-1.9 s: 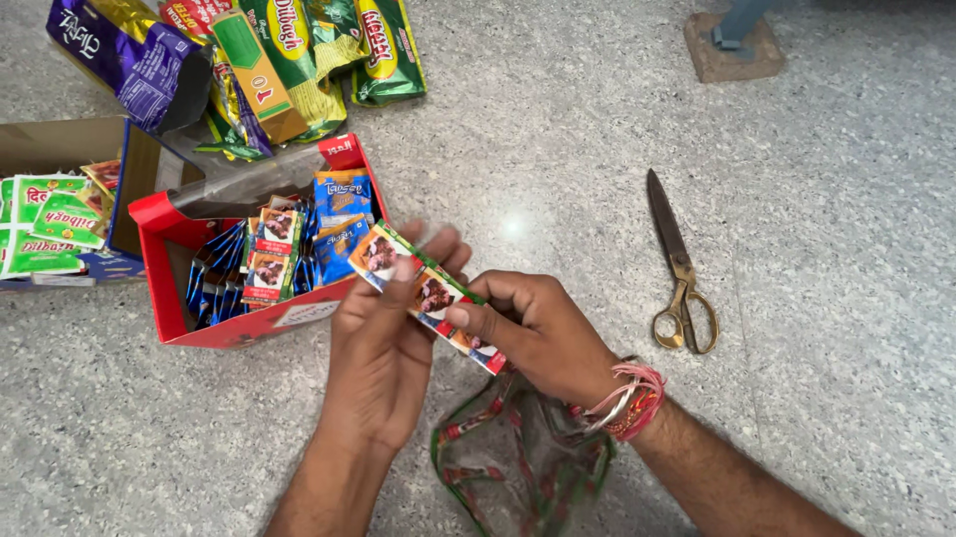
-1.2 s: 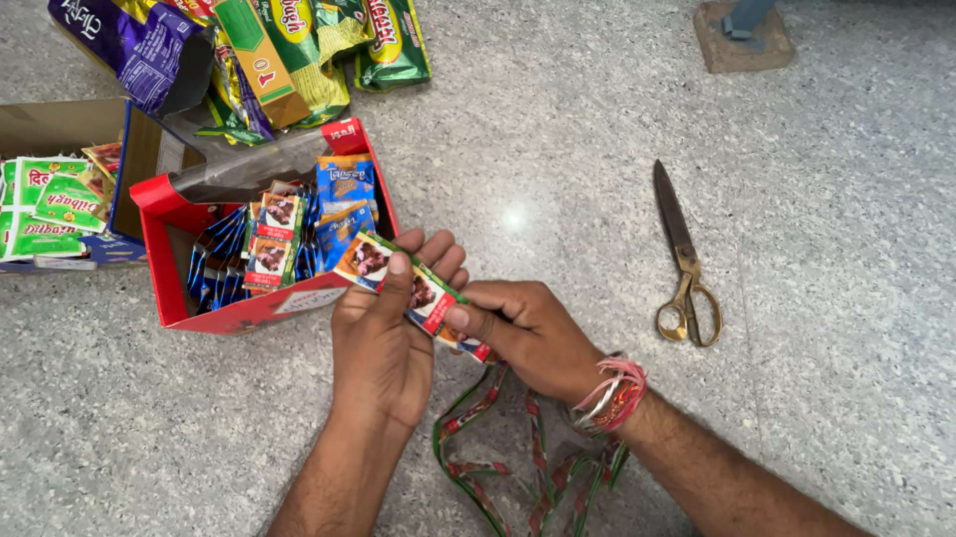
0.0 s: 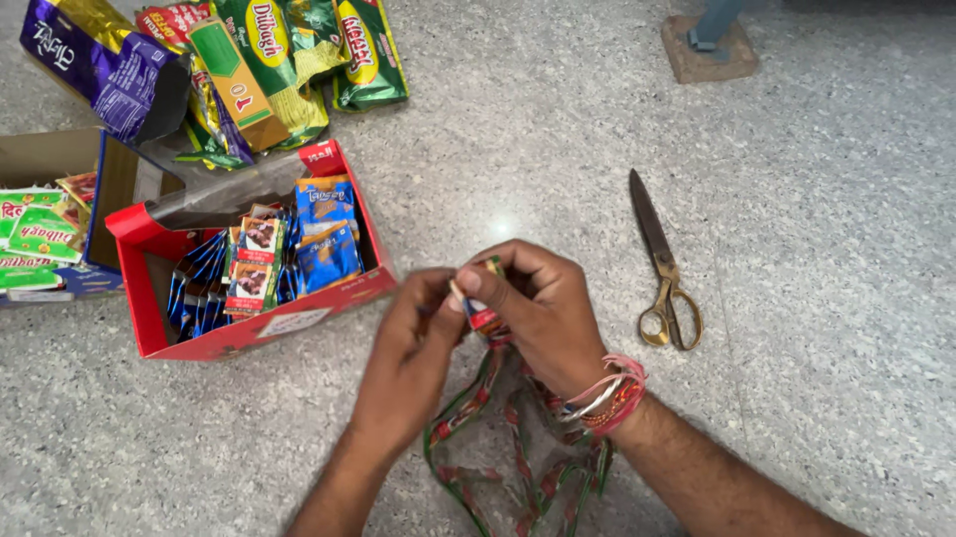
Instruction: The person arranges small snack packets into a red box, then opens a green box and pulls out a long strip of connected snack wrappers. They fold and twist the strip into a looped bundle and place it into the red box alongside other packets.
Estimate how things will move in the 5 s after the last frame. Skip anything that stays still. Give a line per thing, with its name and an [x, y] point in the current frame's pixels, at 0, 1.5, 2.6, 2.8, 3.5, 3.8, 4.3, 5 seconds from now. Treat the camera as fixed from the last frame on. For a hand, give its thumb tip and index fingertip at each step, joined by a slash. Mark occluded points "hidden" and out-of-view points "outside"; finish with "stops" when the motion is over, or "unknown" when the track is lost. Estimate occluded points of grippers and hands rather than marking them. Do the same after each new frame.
long strip of red and green snack packets: [496, 380] [485, 408] [482, 418] [478, 400] [492, 382] [483, 390] [475, 401] [487, 411]
small stack of red and green snack packets: hidden [371, 301] [320, 297] [400, 311] [364, 312] [348, 302] [351, 299] [362, 302]
left hand: [455, 299]/[462, 285] [362, 272]/[381, 258] [316, 266]/[325, 252] [409, 280]/[420, 271] [411, 280]/[405, 269] [399, 274]/[380, 262] [383, 263]/[370, 247] [417, 284]/[387, 262]
right hand: [469, 277]/[466, 284] [432, 328]/[422, 330] [435, 319]/[435, 322] [459, 285]/[451, 287] [452, 300]/[445, 297] [454, 293]/[453, 303] [428, 335]/[440, 341] [429, 332]/[451, 341]

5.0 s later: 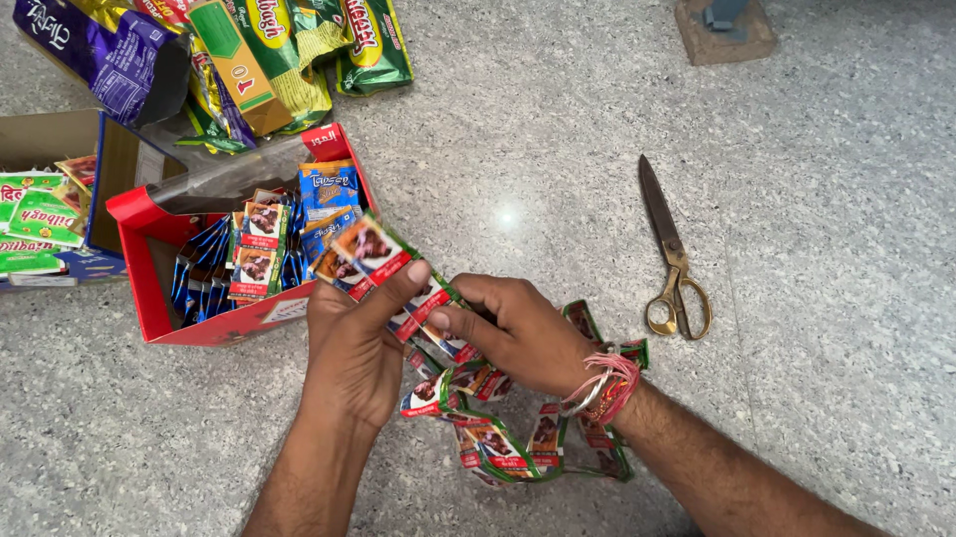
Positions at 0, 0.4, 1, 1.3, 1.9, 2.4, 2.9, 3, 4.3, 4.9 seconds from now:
long strip of red and green snack packets: [490, 400] [491, 398] [489, 398] [486, 397] [485, 396] [490, 367] [529, 333] [546, 328] [481, 325] [480, 305]
small stack of red and green snack packets: [366, 289] [383, 289] [378, 292] [376, 293] [357, 289] [372, 289] [433, 338] [443, 340] [390, 296] [376, 301]
left hand: [421, 271]/[391, 249] [409, 263]/[397, 239] [382, 260]/[390, 242] [384, 261]/[389, 244] [367, 255]/[376, 241] [398, 258]/[403, 248] [480, 340]/[464, 333] [485, 347]/[464, 337] [416, 296]/[403, 290] [420, 270]/[412, 272]
right hand: [433, 320]/[455, 330] [434, 329]/[460, 344] [428, 326]/[425, 323] [427, 328]/[426, 326] [430, 323]/[429, 330] [462, 272]/[450, 280] [540, 203]/[530, 185] [564, 188]/[551, 171] [553, 192]/[526, 191] [503, 244]/[509, 208]

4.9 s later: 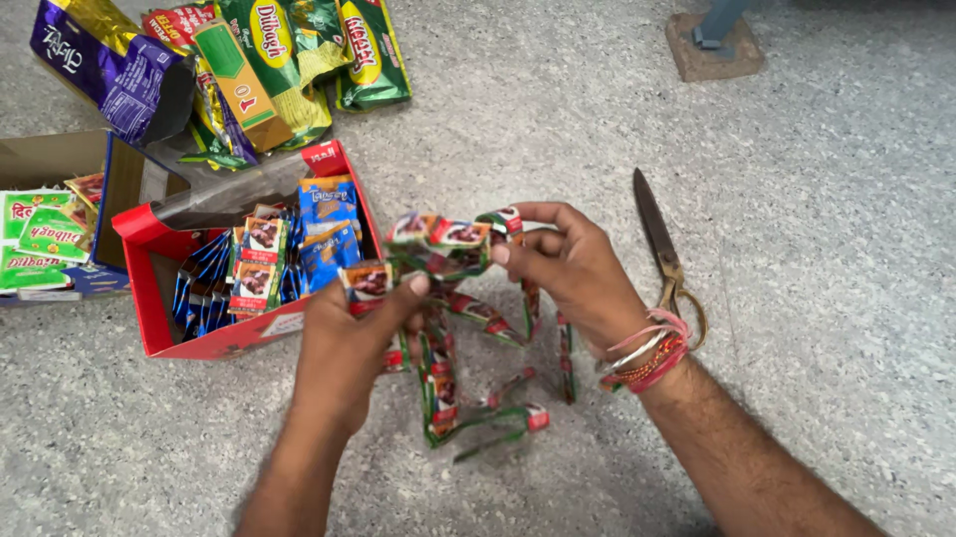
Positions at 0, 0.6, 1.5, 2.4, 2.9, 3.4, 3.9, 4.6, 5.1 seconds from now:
long strip of red and green snack packets: [478, 313] [482, 293] [513, 321] [501, 309] [519, 370] [527, 397] [545, 421] [549, 415] [561, 379]
small stack of red and green snack packets: [376, 310] [306, 302] [365, 314] [380, 318] [424, 345] [406, 305] [369, 299] stops
left hand: [419, 280]/[412, 282] [331, 262]/[325, 266] [412, 284]/[403, 281] [424, 295]/[423, 293] [470, 332]/[473, 344] [401, 276]/[429, 260] [369, 266]/[390, 252] [374, 265]/[394, 250] [371, 268]/[389, 256]
right hand: [501, 253]/[506, 218] [564, 210]/[583, 177] [464, 321]/[466, 244] [457, 343]/[451, 286] [489, 257]/[471, 248] [441, 299]/[472, 346] [421, 354]/[426, 379] [424, 331]/[410, 359] [425, 331]/[412, 357]

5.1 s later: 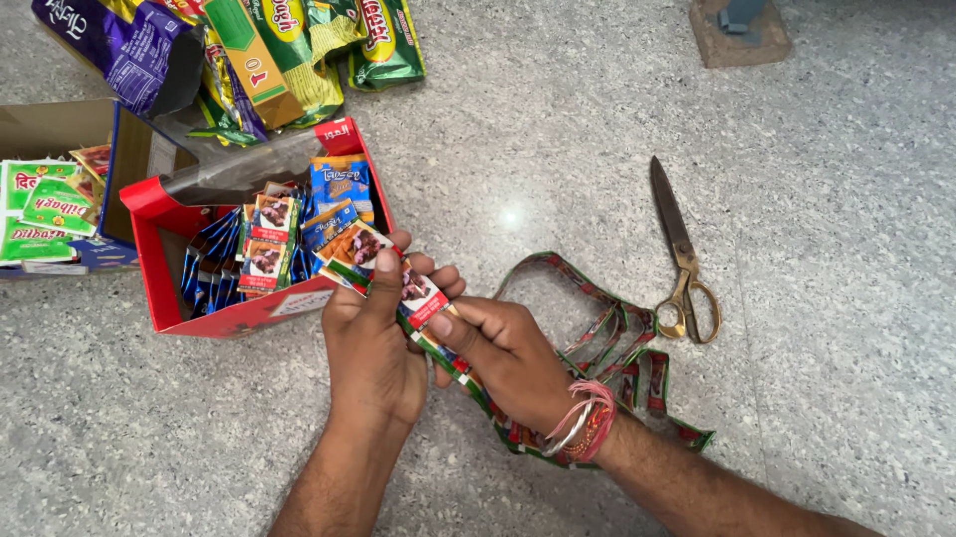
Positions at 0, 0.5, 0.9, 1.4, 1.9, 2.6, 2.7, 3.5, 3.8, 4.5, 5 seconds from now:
long strip of red and green snack packets: [575, 373] [579, 374] [584, 378] [557, 392] [548, 388] [537, 397] [536, 401] [537, 406] [535, 407] [540, 401] [533, 392]
small stack of red and green snack packets: [381, 279] [384, 276] [375, 269] [455, 300] [393, 283] [349, 273] [359, 274] [394, 284] [392, 281] [400, 283] [328, 252]
left hand: [383, 253]/[401, 242] [390, 248]/[406, 237] [378, 248]/[395, 236] [477, 276]/[478, 272] [430, 259]/[424, 248] [407, 253]/[381, 237] [403, 249]/[386, 237] [406, 253]/[422, 247] [404, 249]/[417, 241] [407, 255]/[423, 252] [338, 251]/[326, 223]
right hand: [436, 320]/[422, 345] [425, 340]/[426, 355] [446, 310]/[417, 335] [507, 252]/[493, 284] [466, 285]/[462, 307] [436, 330]/[448, 336] [434, 341]/[449, 346] [438, 348]/[418, 348] [440, 327]/[418, 343] [447, 336]/[434, 360] [456, 303]/[439, 329]

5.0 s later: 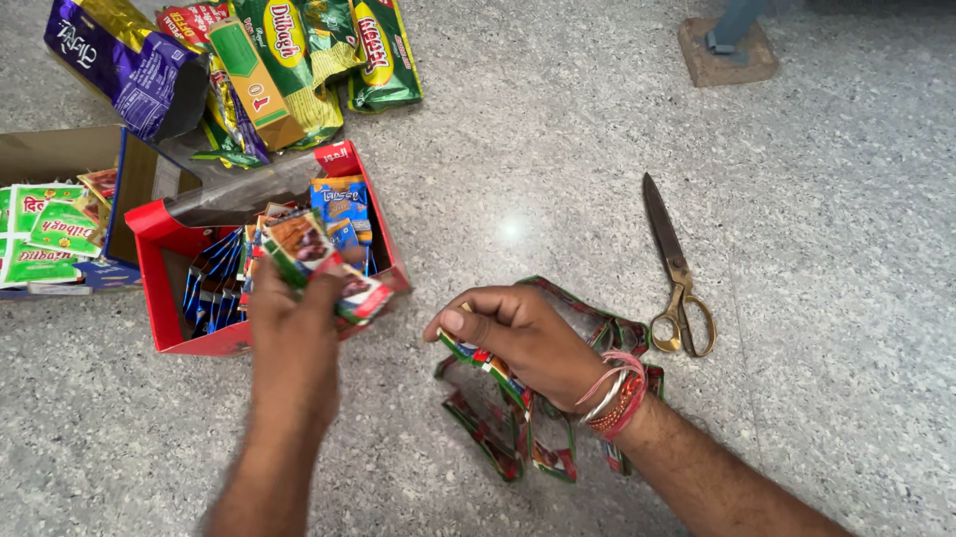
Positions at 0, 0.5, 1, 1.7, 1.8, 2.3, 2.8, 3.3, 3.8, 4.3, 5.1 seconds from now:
long strip of red and green snack packets: [526, 403] [523, 402] [524, 406] [523, 398] [521, 395] [491, 364] [488, 381] [490, 384] [489, 387] [493, 395] [499, 384]
small stack of red and green snack packets: [326, 268] [142, 248] [216, 260] [223, 275] stops
small stack of red and green snack packets: hidden hidden hidden hidden hidden [404, 260] [379, 260] [394, 273] [397, 272] [402, 277] [357, 276]
left hand: [336, 267]/[325, 240] [160, 264]/[100, 234] [207, 268]/[191, 274] [328, 260]/[316, 271] [413, 277]/[407, 309] [390, 267]/[391, 287] [368, 259]/[399, 246] [389, 261]/[421, 256] [389, 261]/[422, 254] [396, 261]/[427, 261] [374, 271]/[378, 252]
right hand: [450, 316]/[434, 342] [443, 324]/[429, 345] [440, 326]/[427, 346] [448, 303]/[438, 318] [466, 284]/[459, 300] [439, 316]/[430, 324] [439, 332]/[438, 343] [439, 328]/[426, 337] [434, 344]/[424, 338] [434, 350]/[422, 347] [443, 317]/[437, 349]

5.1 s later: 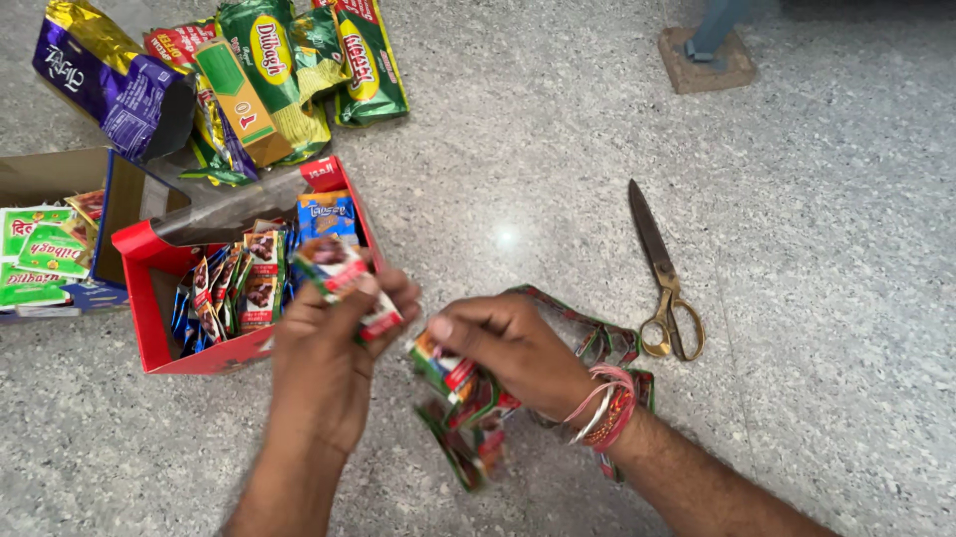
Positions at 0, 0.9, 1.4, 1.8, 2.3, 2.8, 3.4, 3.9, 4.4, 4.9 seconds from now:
long strip of red and green snack packets: [493, 391] [508, 368] [482, 326] [486, 337] [504, 331] [504, 333] [504, 335] [502, 337] [504, 339] [501, 345]
small stack of red and green snack packets: [350, 286] [446, 315] [345, 274] [339, 274] [369, 287] [373, 292] [373, 294] [370, 289] [369, 293] [312, 290]
left hand: [367, 281]/[370, 262] [490, 331]/[481, 299] [400, 278]/[379, 262] [396, 277]/[373, 254] [383, 276]/[408, 256] [374, 276]/[403, 266] [373, 275]/[402, 266] [365, 271]/[394, 258] [365, 276]/[391, 261] [308, 269]/[330, 250]
right hand: [436, 326]/[431, 358] [477, 277]/[465, 253] [489, 274]/[452, 311] [434, 321]/[429, 342] [429, 334]/[422, 360] [423, 341]/[407, 346] [424, 342]/[420, 355] [421, 352]/[410, 349] [419, 350]/[411, 346] [436, 329]/[424, 328]

